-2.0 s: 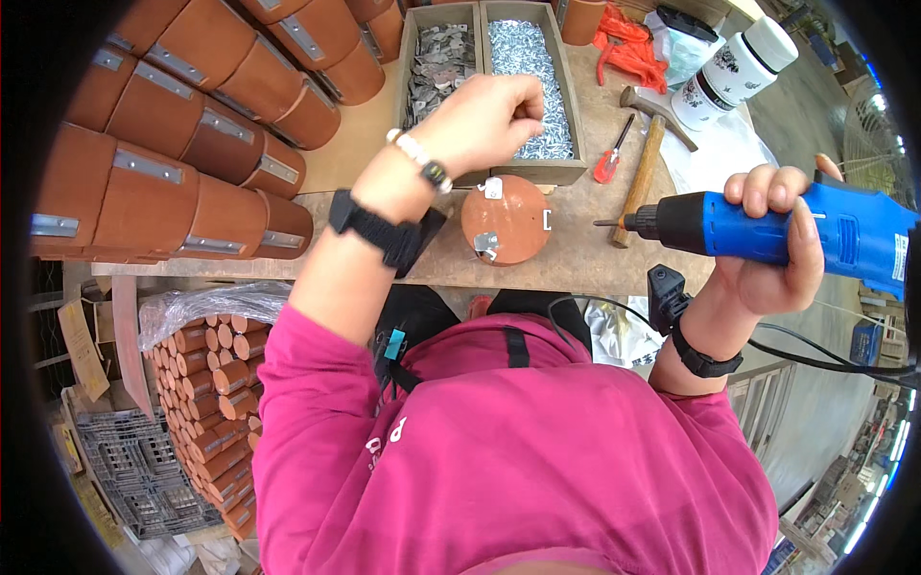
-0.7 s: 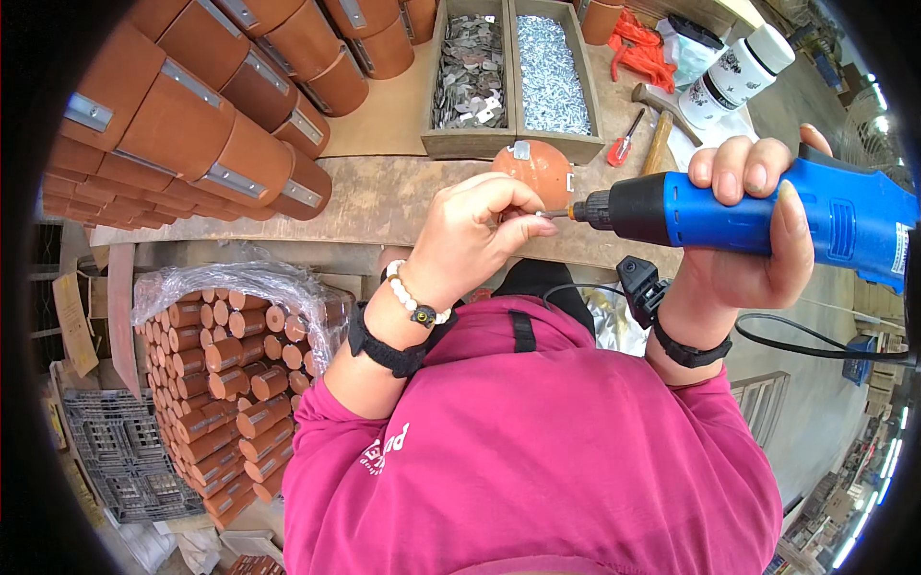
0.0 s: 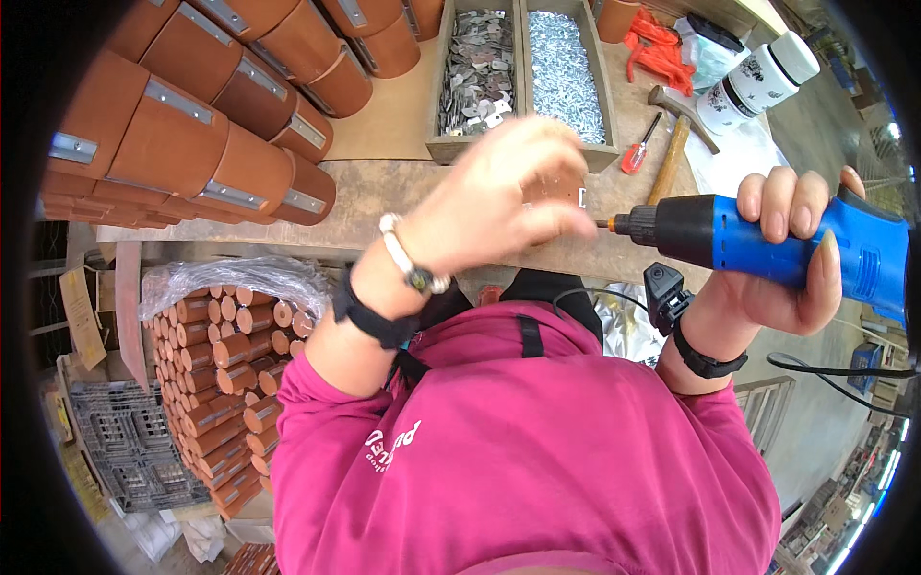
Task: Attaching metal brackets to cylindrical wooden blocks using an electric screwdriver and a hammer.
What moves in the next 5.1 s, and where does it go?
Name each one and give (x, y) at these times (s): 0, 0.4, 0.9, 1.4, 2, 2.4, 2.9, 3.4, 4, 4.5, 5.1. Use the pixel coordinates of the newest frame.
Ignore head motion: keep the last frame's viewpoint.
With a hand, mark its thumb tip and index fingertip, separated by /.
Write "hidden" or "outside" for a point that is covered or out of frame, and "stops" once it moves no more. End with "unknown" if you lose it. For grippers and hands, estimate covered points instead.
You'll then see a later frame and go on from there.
blue electric screwdriver: (770, 241) (775, 228) (785, 239) (797, 267) (795, 274) (779, 277) (742, 253) (732, 224) (719, 217) (682, 196) (675, 141)
brown cylindrical wooden block: (554, 187) (554, 187) (554, 187) (554, 187) (553, 191) (522, 205) (515, 202) stops
small metal bracket: hidden hidden (509, 99) (534, 140) (564, 197) (524, 221) (536, 220) stops
small silver screw: (574, 217) (590, 207) (603, 211) (609, 228) (609, 240) (597, 253) (547, 249) (522, 230) hidden hidden hidden
left hand: (579, 205)/(577, 177) (465, 107)/(467, 94) (510, 115)/(513, 101) (551, 176)/(561, 164) (557, 230)/(558, 191) (504, 247)/(523, 209) (535, 233)/(527, 210) stops
right hand: (833, 267)/(855, 161) (835, 247)/(848, 160) (843, 260)/(859, 181) (850, 286)/(867, 206) (843, 286)/(862, 209) (831, 289)/(852, 206) (776, 245)/(794, 137) (707, 182)/(761, 91) (671, 192)/(728, 76) (627, 159)/(678, 52) (594, 117)/(657, 48)

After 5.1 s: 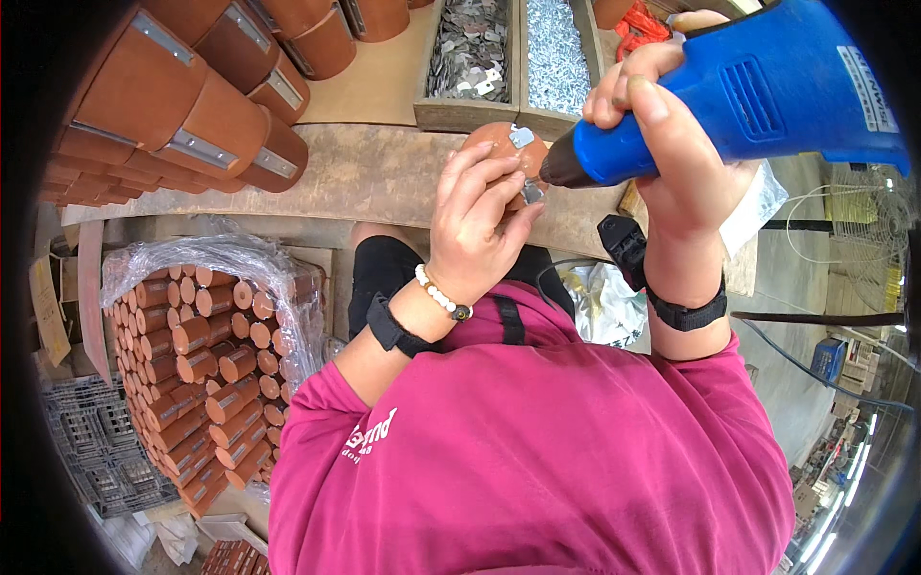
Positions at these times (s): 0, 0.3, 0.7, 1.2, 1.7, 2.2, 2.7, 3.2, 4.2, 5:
blue electric screwdriver: (712, 108) (702, 101) (703, 107) (771, 177) (784, 241) (733, 219) (715, 214) (707, 234) stops
wooden-handled hammer: (679, 147) (679, 147) (679, 147) (679, 147) (679, 147) (679, 147) (679, 147) (679, 153) (554, 264) (533, 231)
small metal bracket: (532, 193) (533, 193) (531, 195) (529, 190) (524, 188) (524, 188) (524, 187) (529, 186) (544, 174) (543, 173)
left hand: (528, 207)/(521, 183) (527, 209)/(520, 185) (526, 208)/(519, 183) (528, 199)/(524, 178) (527, 203)/(503, 150) (522, 209)/(479, 135) (515, 210)/(470, 140) (517, 218)/(456, 121) (534, 205)/(478, 124) (531, 207)/(478, 128)
right hand: (620, 82)/(683, 32) (606, 81)/(674, 24) (595, 100)/(610, 20) (760, 144)/(772, 89) (771, 206)/(781, 200) (719, 198)/(729, 200) (706, 182)/(729, 175) (664, 158)/(662, 155) (642, 282)/(678, 225) (603, 281)/(618, 229)

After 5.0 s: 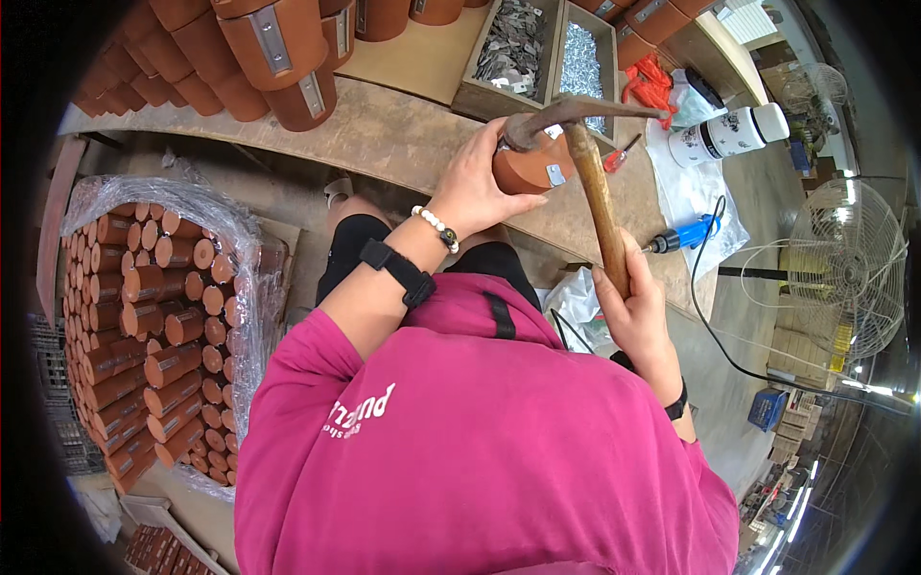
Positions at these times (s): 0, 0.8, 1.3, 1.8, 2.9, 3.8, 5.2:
wooden-handled hammer: (594, 187) (728, 179) (680, 208) (714, 225) (643, 186) (633, 187) (633, 187)
small metal bracket: (555, 174) (552, 178) (552, 178) (551, 178) (542, 178) (541, 170) (527, 183)
left hand: (538, 203)/(507, 122) (534, 203)/(506, 124) (534, 205)/(505, 124) (534, 202)/(506, 121) (507, 148)/(515, 122) (548, 192)/(545, 125) (526, 201)/(528, 104)
right hand: (596, 276)/(616, 231) (661, 269)/(689, 236) (639, 292)/(666, 256) (649, 304)/(679, 268) (640, 186)/(669, 182) (553, 181)/(556, 150) (535, 135)/(536, 123)

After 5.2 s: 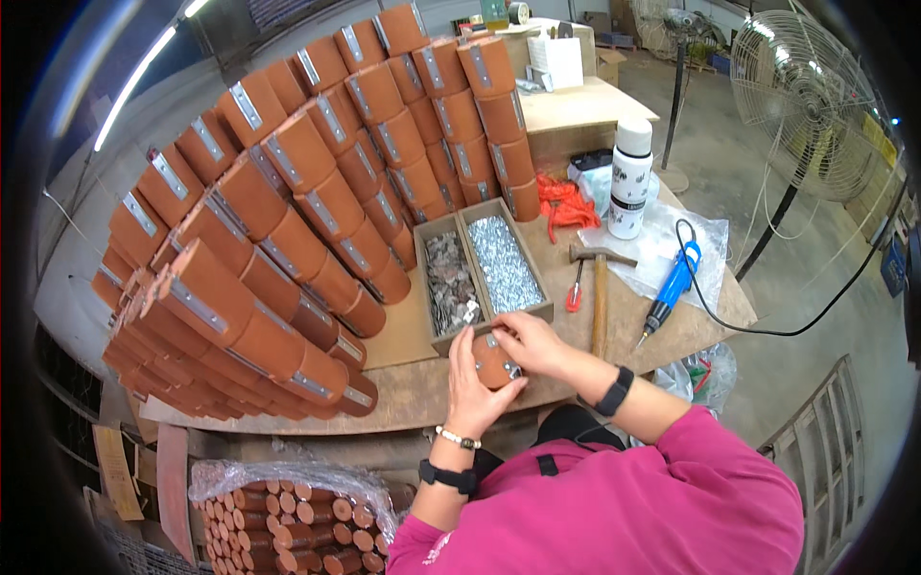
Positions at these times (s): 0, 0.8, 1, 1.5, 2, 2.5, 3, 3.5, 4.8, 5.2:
brown cylindrical wooden block: (497, 361) (496, 362) (489, 380) (486, 372) (490, 373) (490, 378) (495, 379) (499, 380) (167, 412) (86, 346)
left hand: (519, 381)/(469, 327) (510, 395)/(486, 352) (507, 395)/(470, 348) (435, 385)/(419, 371) (437, 384)/(422, 373) (439, 386)/(426, 375) (437, 387)/(425, 376) (443, 379)/(429, 369) (210, 417)/(162, 407) (98, 339)/(83, 348)
right hand: (497, 334)/(495, 323) (514, 385)/(511, 345) (483, 366)/(476, 328) (482, 389)/(467, 349) stops

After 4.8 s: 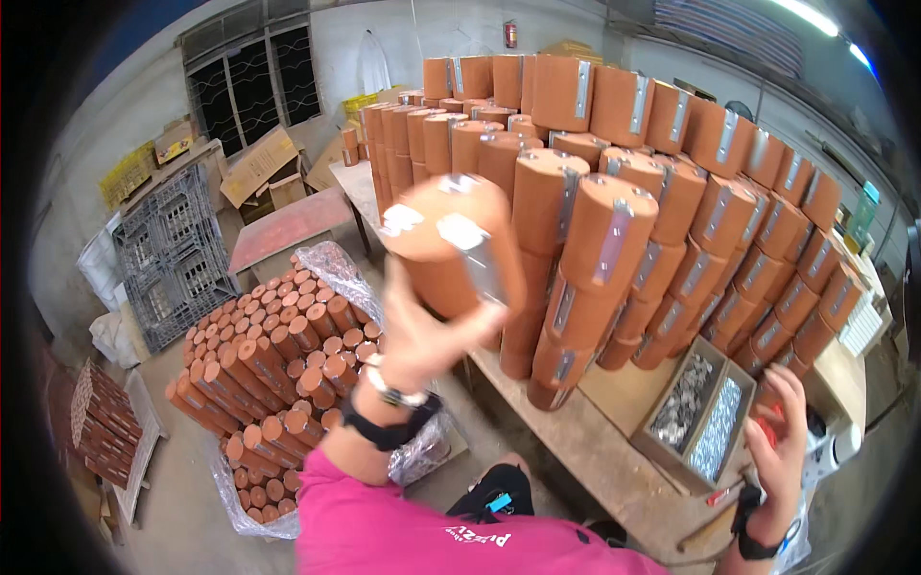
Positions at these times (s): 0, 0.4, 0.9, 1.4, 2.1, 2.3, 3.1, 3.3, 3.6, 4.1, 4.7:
brown cylindrical wooden block: (452, 247) (388, 90) (462, 84) (466, 89) (469, 85) (456, 95) hidden hidden hidden hidden hidden
left hand: (496, 308)/(446, 235) (410, 101)/(378, 86) (476, 100)/(447, 85) (483, 107)/(457, 89) (478, 103)/(467, 91) (452, 105)/(443, 97) (359, 147)/(339, 130) (360, 221)/(342, 216) (398, 316)/(384, 310) (401, 421)/(383, 413) (327, 501)/(322, 505)
right hand: (751, 428)/(773, 374) (802, 395)/(811, 376) (815, 401)/(824, 385) (809, 421)/(817, 411) (789, 421)/(800, 408) (787, 410)/(800, 398) (748, 411)/(754, 405) (743, 426)/(746, 421) (707, 470)/(709, 459) (654, 519)/(655, 506) (662, 516)/(663, 506)

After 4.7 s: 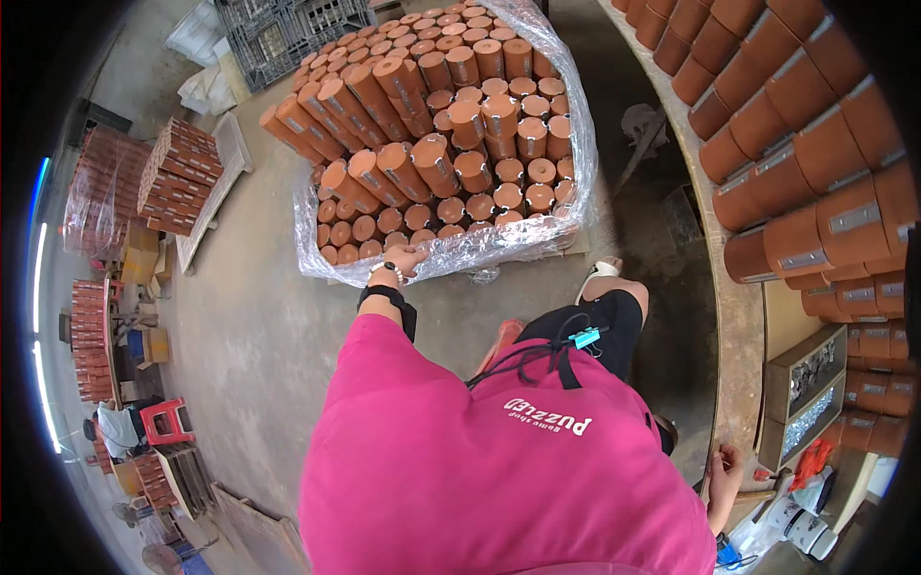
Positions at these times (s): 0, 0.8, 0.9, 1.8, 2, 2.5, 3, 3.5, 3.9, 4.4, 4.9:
blue electric screwdriver: (727, 555) (727, 555) (727, 555) (727, 555) (727, 555) (727, 555) (710, 549) (721, 570) outside outside outside
brown cylindrical wooden block: (472, 170) (474, 169) (473, 170) (648, 248) (757, 353) (763, 453) (757, 449) stops
left hand: (427, 253)/(417, 256) (488, 183)/(458, 158) (487, 187)/(455, 160) (615, 280)/(640, 221) (706, 360)/(761, 309) (744, 451)/(785, 430) (794, 425)/(800, 394) (776, 410)/(778, 408) (780, 414)/(783, 410) (790, 423)/(791, 422) (801, 440)/(806, 442)
right hand: (716, 454)/(721, 445) (718, 461)/(722, 463) (718, 465)/(722, 466) (720, 468)/(720, 470) (728, 496)/(727, 496) (720, 544)/(716, 546) (719, 543)/(714, 565) (717, 560)/(719, 561) outside unknown

